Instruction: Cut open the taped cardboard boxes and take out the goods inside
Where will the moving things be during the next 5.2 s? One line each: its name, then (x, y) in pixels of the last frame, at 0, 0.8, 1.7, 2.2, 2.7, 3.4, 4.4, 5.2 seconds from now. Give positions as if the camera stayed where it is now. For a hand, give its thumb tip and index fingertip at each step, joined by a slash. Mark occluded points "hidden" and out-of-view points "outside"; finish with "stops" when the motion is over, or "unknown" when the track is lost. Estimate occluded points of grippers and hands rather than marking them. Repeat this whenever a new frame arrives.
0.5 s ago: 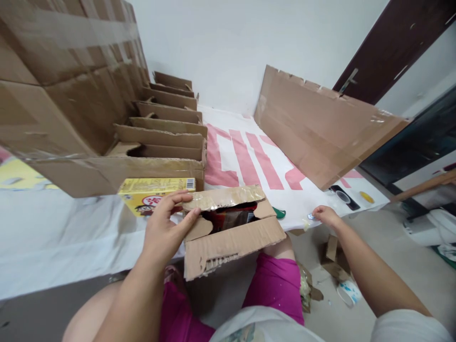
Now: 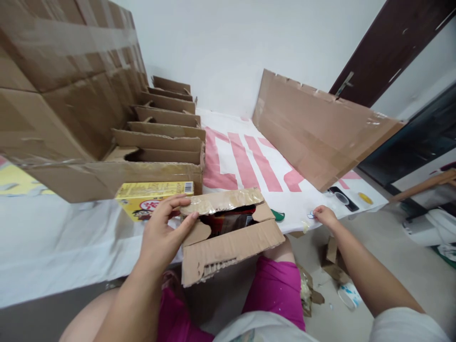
small cardboard box with torn flap: (228, 233) (234, 230) (239, 228) (244, 227) (244, 227) (236, 229) (248, 241) (250, 225)
red snack packet: (229, 221) (229, 221) (229, 221) (229, 221) (229, 221) (229, 221) (234, 238) (302, 178)
small white label: (311, 214) (291, 191) (124, 216) hidden hidden hidden hidden hidden
small blue-and-white label: (311, 215) (288, 193) (111, 221) hidden hidden hidden hidden hidden
left hand: (196, 211)/(189, 203) (181, 209)/(179, 202) (110, 223)/(111, 226) (50, 189)/(44, 195) (1, 187)/outside (200, 208)/(198, 194) (201, 202)/(197, 201) (196, 199)/(192, 196)
right hand: (310, 211)/(311, 210) (293, 188)/(294, 186) (243, 220)/(238, 215) unknown

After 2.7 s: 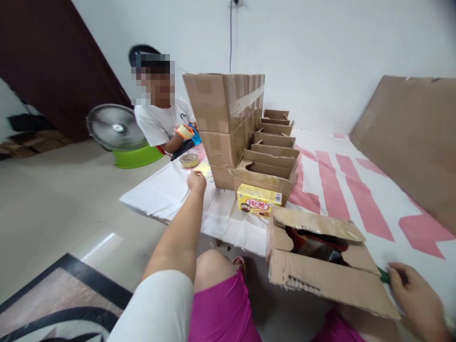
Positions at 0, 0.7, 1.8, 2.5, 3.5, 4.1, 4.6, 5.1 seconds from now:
small cardboard box with torn flap: (322, 258) (313, 255) (327, 276) (334, 259) (330, 256) (331, 265) (332, 262) (326, 255)
red snack packet: (317, 247) (317, 247) (319, 264) outside hidden outside stops
left hand: (202, 172)/(201, 172) (289, 219)/(288, 206) (293, 214)/(288, 212) (291, 210)/(285, 206) (292, 213)/(291, 211) (293, 228)/(299, 236) (294, 218)/(293, 221) (288, 216)/(286, 214)

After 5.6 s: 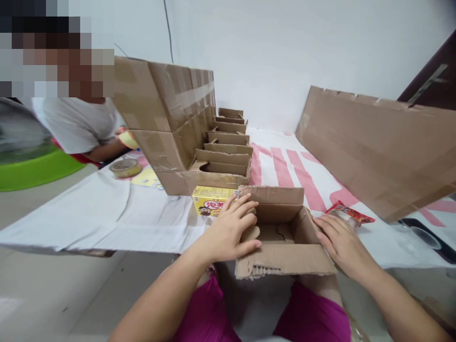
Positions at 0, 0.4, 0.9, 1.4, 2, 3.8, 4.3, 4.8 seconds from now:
small cardboard box with torn flap: (281, 234) (277, 234) (280, 234) (277, 235) (276, 227) (224, 218) stops
red snack packet: (348, 217) (348, 217) (348, 217) (348, 217) (348, 217) (346, 223) (342, 230) (333, 242)
left hand: (261, 245)/(255, 227) (229, 224)/(241, 221) (236, 219)/(239, 199) (246, 246)/(247, 205) (251, 247)/(254, 200) (194, 237)/(200, 217) (317, 250)/(317, 232) (309, 237)/(306, 227)
right hand: (317, 233)/(312, 219) (318, 235)/(307, 220) (318, 239)/(304, 222) (304, 240)/(303, 207) (303, 256)/(313, 209) (350, 216)/(359, 211) unknown

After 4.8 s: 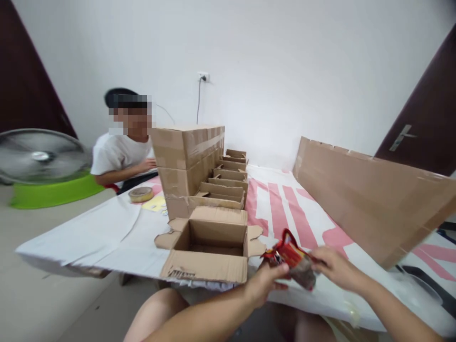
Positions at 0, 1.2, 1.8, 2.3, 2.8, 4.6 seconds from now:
small cardboard box with torn flap: (212, 247) (212, 247) (212, 247) (212, 247) (212, 247) (233, 236)
red snack packet: (292, 261) (214, 265) (226, 253) (222, 260) (207, 265) (220, 259)
left hand: (288, 266)/(289, 258) (206, 275)/(204, 277) (217, 259)/(217, 257) (212, 269)/(212, 268) (200, 272)/(167, 269) (217, 273)/(198, 257)

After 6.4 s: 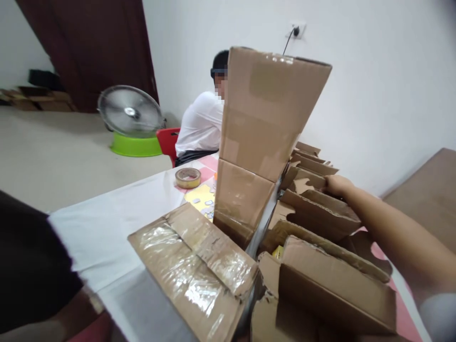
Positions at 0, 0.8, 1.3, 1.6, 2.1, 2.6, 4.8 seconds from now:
small cardboard box with torn flap: (328, 309) (315, 304) (319, 273) (311, 248) (317, 250) (312, 235) (314, 232)
red snack packet: hidden outside (323, 334) (313, 302) (307, 300) (297, 271) (295, 263)
small cardboard box with shiny tape: (194, 271) (194, 271) (194, 271) (194, 271) (194, 271) (194, 271) outside
right hand: (319, 190)/(321, 184) outside outside/(366, 322) (330, 327)/(338, 293) outside/(334, 330) (295, 316)/(294, 273) unknown

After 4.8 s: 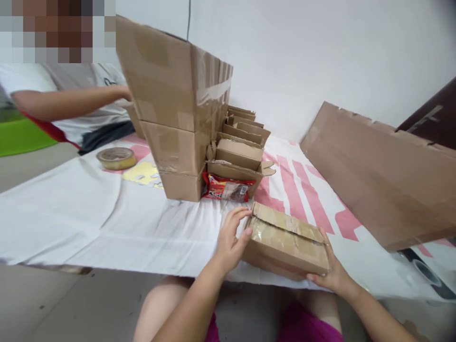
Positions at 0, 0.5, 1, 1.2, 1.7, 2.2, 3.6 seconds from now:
small cardboard box with shiny tape: (286, 242) (287, 240) (287, 240) (287, 239) (286, 242) (289, 242) (297, 249)
green utility knife: hidden hidden (323, 229) (333, 215) (284, 223) hidden (327, 251)
left hand: (248, 228)/(251, 214) (260, 233)/(260, 221) (263, 233)/(264, 228) (264, 231)/(265, 224) (264, 232)/(265, 225) (266, 233)/(266, 225) (270, 234)/(270, 233)
right hand: (312, 273)/(321, 230) (311, 256)/(310, 242) (329, 236)/(321, 225) (337, 221)/(331, 207) (299, 223)/(281, 216) unknown

